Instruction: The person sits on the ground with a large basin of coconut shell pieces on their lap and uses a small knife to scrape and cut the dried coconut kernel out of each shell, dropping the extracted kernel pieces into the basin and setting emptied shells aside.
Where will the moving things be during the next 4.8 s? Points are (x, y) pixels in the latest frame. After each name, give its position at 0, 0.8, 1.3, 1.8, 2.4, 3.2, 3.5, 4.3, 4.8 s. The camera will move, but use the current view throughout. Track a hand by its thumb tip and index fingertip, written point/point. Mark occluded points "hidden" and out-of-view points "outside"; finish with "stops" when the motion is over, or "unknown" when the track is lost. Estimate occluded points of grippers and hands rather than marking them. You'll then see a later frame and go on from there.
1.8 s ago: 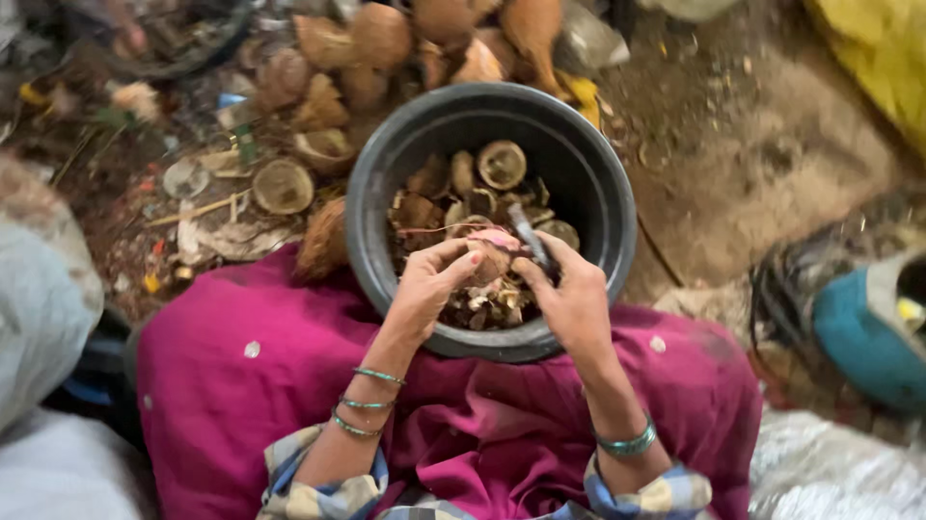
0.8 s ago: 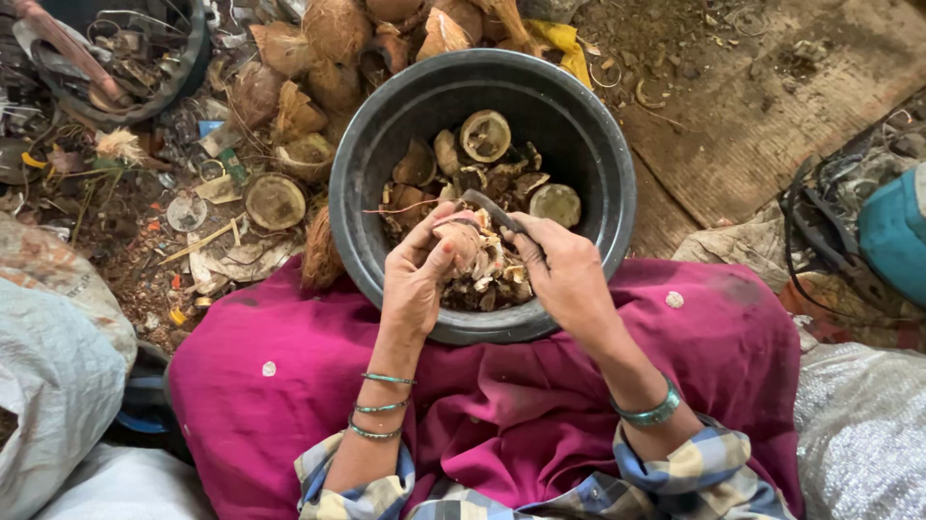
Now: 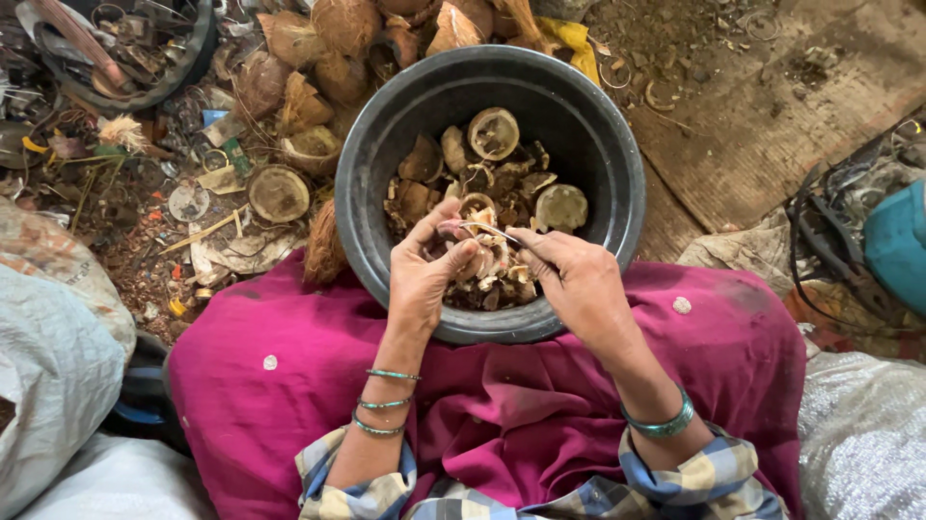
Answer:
small curved knife: (501, 234) (527, 228) (530, 228) (528, 236) (517, 235) (539, 246) (528, 245) (538, 256) (534, 247)
small coconut shell piece with pinkish kernel: (459, 248) (471, 244) (478, 247) (486, 258) (481, 254) (497, 272) (496, 269) (505, 280) (503, 274)
left hand: (470, 246)/(455, 205) (475, 235)/(480, 214) (480, 238)/(487, 218) (489, 251)/(497, 233) (481, 241)/(482, 219) (502, 269)/(509, 245) (497, 264)/(504, 232) (508, 286)/(519, 249) (515, 286)/(522, 240)
right hand: (523, 256)/(512, 227) (546, 244)/(537, 216) (550, 246)/(540, 216) (571, 260)/(549, 236) (555, 252)/(534, 229) (592, 268)/(560, 241) (571, 261)/(545, 245) (574, 272)/(557, 247) (584, 266)/(550, 242)

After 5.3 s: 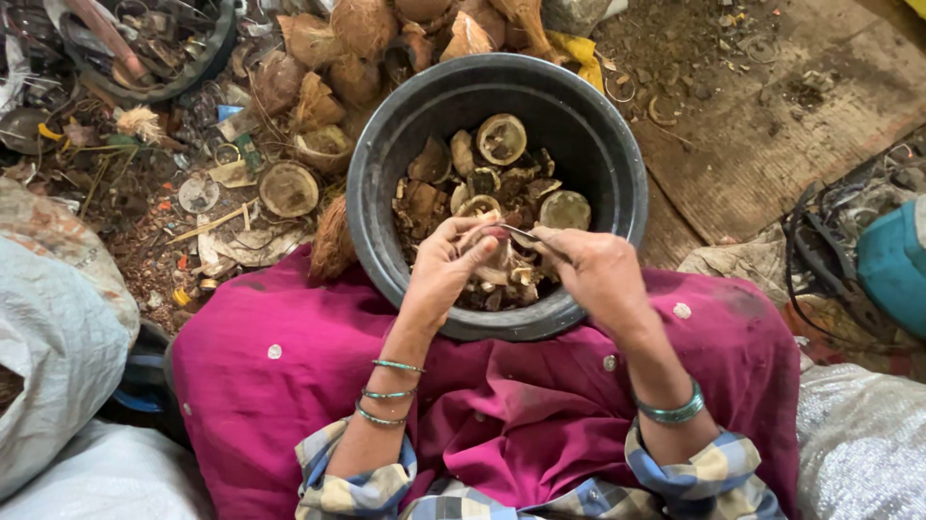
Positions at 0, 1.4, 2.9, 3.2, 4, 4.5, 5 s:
small curved knife: (527, 237) (490, 231) (508, 237) (512, 235) (504, 242) (507, 232) (514, 246)
small coconut shell piece with pinkish kernel: (488, 251) (464, 241) (480, 260) (484, 263) (474, 267) (482, 256) (489, 273)
left hand: (493, 240)/(494, 217) (442, 215)/(464, 207) (458, 233)/(481, 230) (462, 233)/(492, 236) (457, 235)/(486, 242) (454, 228)/(490, 217) (470, 241)/(500, 240)
right hand: (542, 251)/(535, 230) (525, 265)/(504, 225) (554, 256)/(520, 229) (557, 258)/(527, 229) (552, 265)/(520, 235) (547, 254)/(525, 227) (568, 268)/(534, 239)

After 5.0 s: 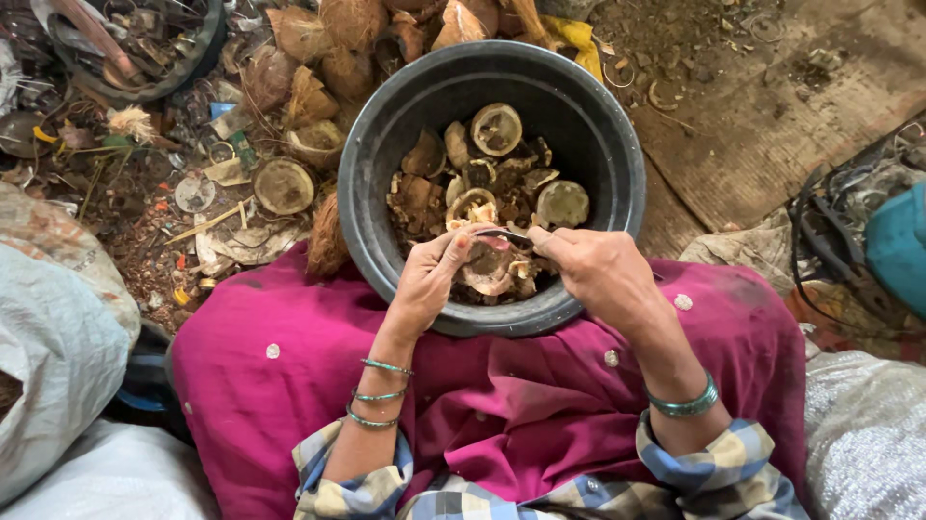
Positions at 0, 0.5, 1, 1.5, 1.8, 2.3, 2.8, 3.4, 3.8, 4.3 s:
small curved knife: (512, 238) (520, 231) (506, 242) (506, 236) (509, 232) (513, 217) (521, 202) (504, 211) (502, 223) (526, 213)
small coconut shell piece with pinkish kernel: (488, 266) (491, 263) (481, 253) (475, 262) (477, 262) (474, 264) (485, 237) (475, 255) (464, 251) (483, 223)
left hand: (467, 234)/(498, 232) (465, 231)/(499, 227) (461, 229)/(484, 215) (457, 231)/(485, 231) (463, 227)/(491, 228) (460, 229)/(481, 240) (477, 251)/(481, 194) (494, 255)/(490, 231) (452, 217)/(465, 224) (458, 210)/(472, 186)
right hand: (567, 259)/(533, 230) (569, 249)/(536, 222) (539, 278)/(528, 235) (549, 254)/(524, 232) (559, 248)/(528, 226) (506, 240)/(506, 233) (522, 225)/(515, 240) (507, 235)/(496, 246) (495, 252)/(485, 252) (525, 234)/(514, 244)

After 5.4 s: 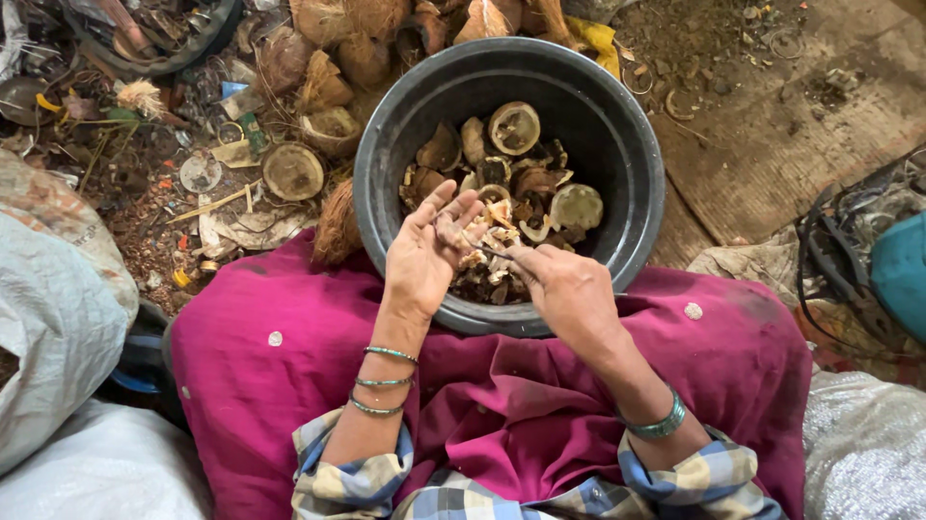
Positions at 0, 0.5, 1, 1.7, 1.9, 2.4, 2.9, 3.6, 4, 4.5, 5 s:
small curved knife: (499, 254) (478, 285) (470, 289) (453, 291) (450, 289) (447, 282) (463, 286) (453, 264) (460, 258) (526, 216) (527, 202)
small coconut shell piece with pinkish kernel: (453, 235) (440, 251) (438, 251) (423, 251) (420, 253) (421, 246) (425, 255) (429, 251) (419, 248) (408, 243) hidden
left hand: (430, 206)/(453, 184) (420, 198)/(439, 224) (380, 195)/(456, 216) (356, 217)/(439, 225) (345, 223)/(423, 227) (343, 219)/(419, 227) (383, 202)/(430, 197) (382, 212)/(428, 211) (374, 199)/(439, 182) (383, 184)/(422, 176) outside
right hand: (515, 270)/(511, 254) (510, 295)/(487, 279) (506, 306)/(481, 282) (476, 307)/(471, 298) (470, 299)/(466, 298) (459, 294)/(472, 300) (497, 299)/(491, 296) (474, 279)/(466, 268) (474, 272)/(482, 274) (537, 231)/(537, 224) (538, 215)/(548, 210)

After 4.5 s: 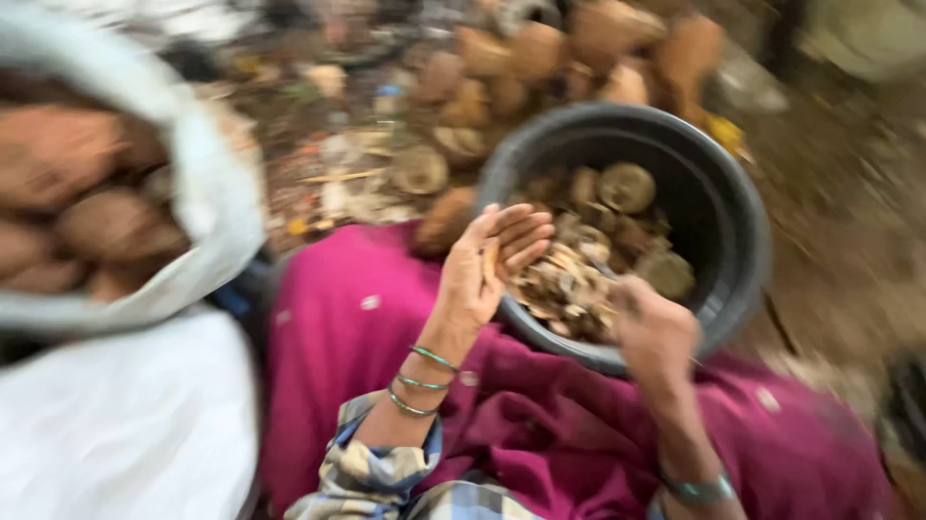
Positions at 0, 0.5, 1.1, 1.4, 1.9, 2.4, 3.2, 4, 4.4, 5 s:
small curved knife: (605, 272) (608, 260) (616, 263) (686, 251) (669, 275) (658, 295) (675, 295) (669, 292) (664, 273) (603, 274)
husky coconut half with dried kernel: (464, 105) (464, 105) (464, 105) (464, 105) (464, 105) (464, 105) (464, 105) (438, 104) (421, 112) (565, 282)
left hand: (487, 202)/(523, 205) outside unknown
right hand: (611, 289)/(613, 283) (616, 275)/(625, 274) (622, 278)/(630, 276) (683, 262)/(693, 270) (670, 282)/(679, 284) (657, 292)/(667, 296) (665, 293)/(679, 294) (662, 290)/(675, 290) (654, 272)/(665, 266) (586, 292)/(564, 287)

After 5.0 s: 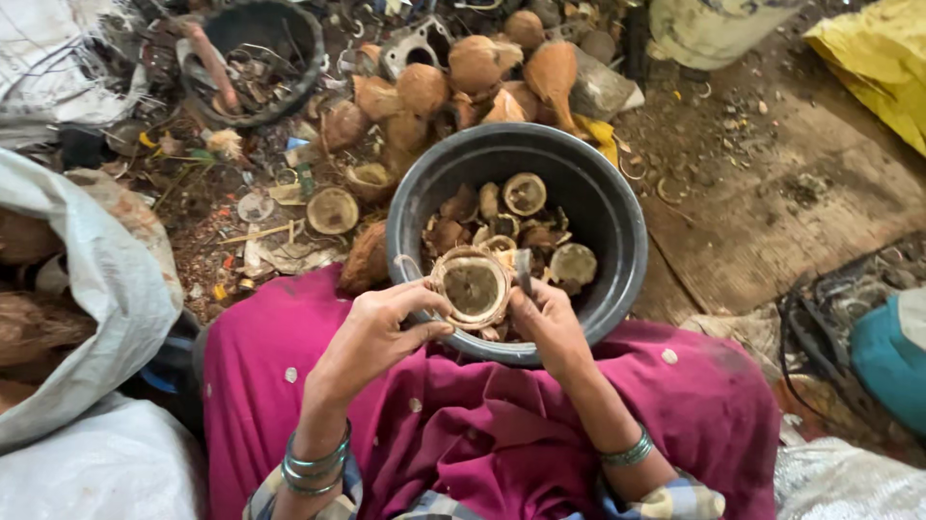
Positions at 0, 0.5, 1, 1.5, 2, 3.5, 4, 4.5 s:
small curved knife: (524, 273) (533, 270) (542, 264) (518, 280) (516, 282) (473, 353) (479, 354) (465, 362)
husky coconut half with dried kernel: (470, 286) (489, 281) (500, 268) (480, 287) (476, 308) (444, 304) stops
left hand: (450, 331)/(448, 308) (411, 289)/(418, 272) (430, 311)/(372, 239) (405, 249)/(422, 217) (421, 270)/(488, 270) (390, 293)/(458, 275) (403, 298)/(464, 282) (391, 292)/(457, 280)
right hand: (512, 292)/(494, 291) (518, 290)/(505, 292) (522, 280)/(510, 275) (504, 297)/(488, 283) (510, 300)/(500, 320) (513, 367)/(483, 337) (514, 374)/(493, 347) (490, 381)/(477, 352)

